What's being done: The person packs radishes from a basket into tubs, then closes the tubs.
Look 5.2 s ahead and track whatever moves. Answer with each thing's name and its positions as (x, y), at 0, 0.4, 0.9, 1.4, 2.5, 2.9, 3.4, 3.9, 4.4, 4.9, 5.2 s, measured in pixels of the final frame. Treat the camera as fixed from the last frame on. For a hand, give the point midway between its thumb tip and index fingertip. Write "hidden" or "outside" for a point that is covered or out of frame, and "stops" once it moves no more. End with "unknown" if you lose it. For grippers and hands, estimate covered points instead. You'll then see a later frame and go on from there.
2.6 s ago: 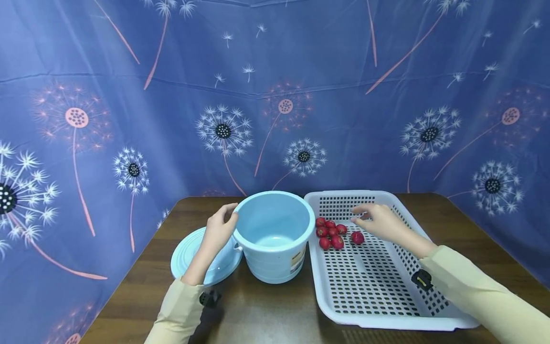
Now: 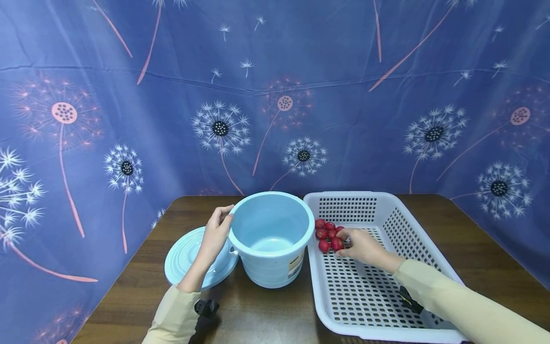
red radish: (337, 245) (337, 244) (340, 234) (342, 223) (328, 189) (313, 190) (292, 193) (279, 199) (269, 206) (262, 206) (261, 210)
right hand: (343, 249) (342, 249) (345, 239) (349, 225) (334, 192) (317, 192) (296, 194) (283, 200) (273, 208) (266, 208) (264, 213)

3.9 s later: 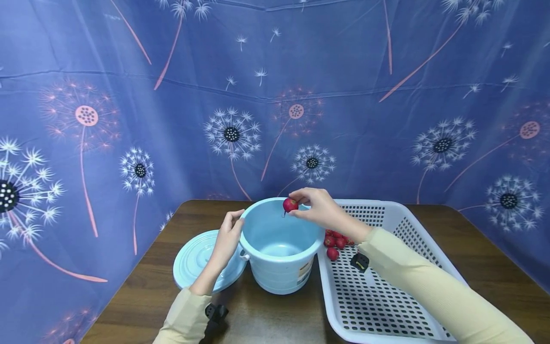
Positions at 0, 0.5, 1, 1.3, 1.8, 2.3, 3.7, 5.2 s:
red radish: (290, 204) (280, 211) (274, 211) (272, 215) (272, 223) (270, 227) (271, 253) hidden
right hand: (294, 206) (284, 214) (277, 214) (274, 218) (274, 226) (272, 230) (277, 233) (277, 228)

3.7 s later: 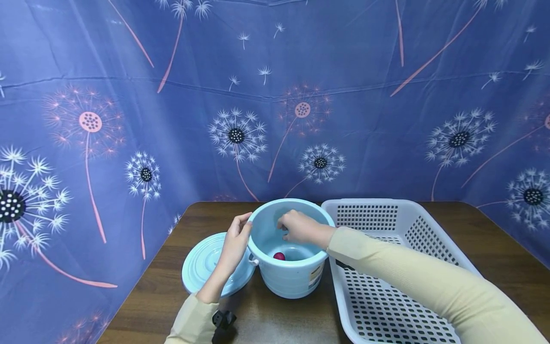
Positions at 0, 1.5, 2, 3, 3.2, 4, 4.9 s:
right hand: (285, 236) (285, 231) (297, 218) (338, 207) (345, 210) (374, 223) (385, 236)

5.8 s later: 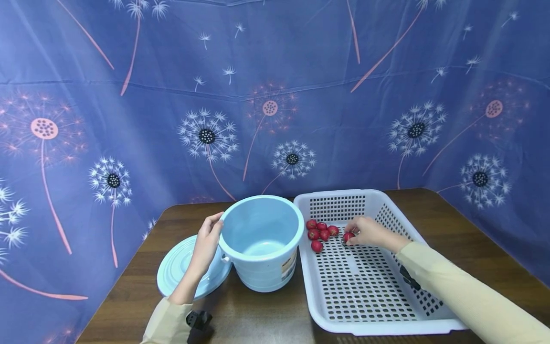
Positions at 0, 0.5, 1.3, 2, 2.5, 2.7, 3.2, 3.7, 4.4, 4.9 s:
red radish: (348, 237) (350, 237) (350, 238) (350, 235) (348, 223) (345, 222) (335, 217) (326, 205) (305, 194) (285, 195)
right hand: (352, 241) (355, 243) (355, 244) (356, 240) (352, 227) (350, 225) (342, 220) (331, 208) (310, 195) (288, 195)

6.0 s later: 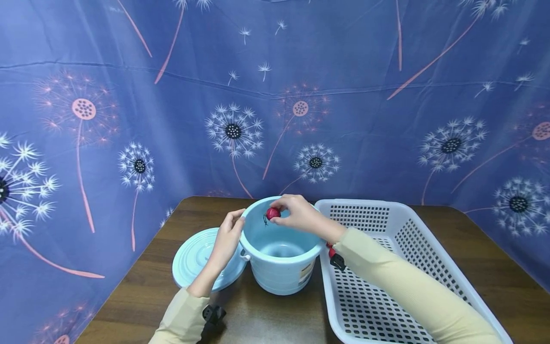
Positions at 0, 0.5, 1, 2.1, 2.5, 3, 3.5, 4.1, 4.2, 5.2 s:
red radish: (273, 214) (269, 217) (269, 225) (270, 231) (268, 252) stops
right hand: (275, 216) (270, 219) (270, 226) stops

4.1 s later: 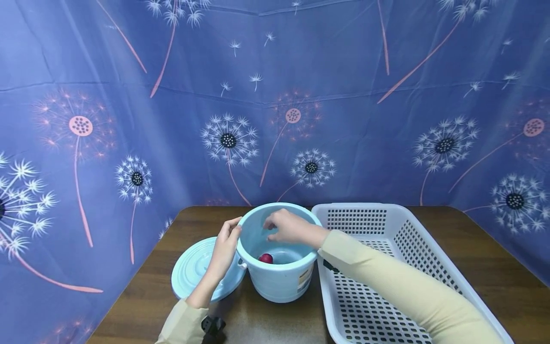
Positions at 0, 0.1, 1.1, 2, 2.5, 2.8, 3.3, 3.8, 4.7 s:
right hand: (269, 235) (269, 231) (299, 209) (334, 210) (345, 217) (348, 220) (351, 229) (354, 236) (356, 246)

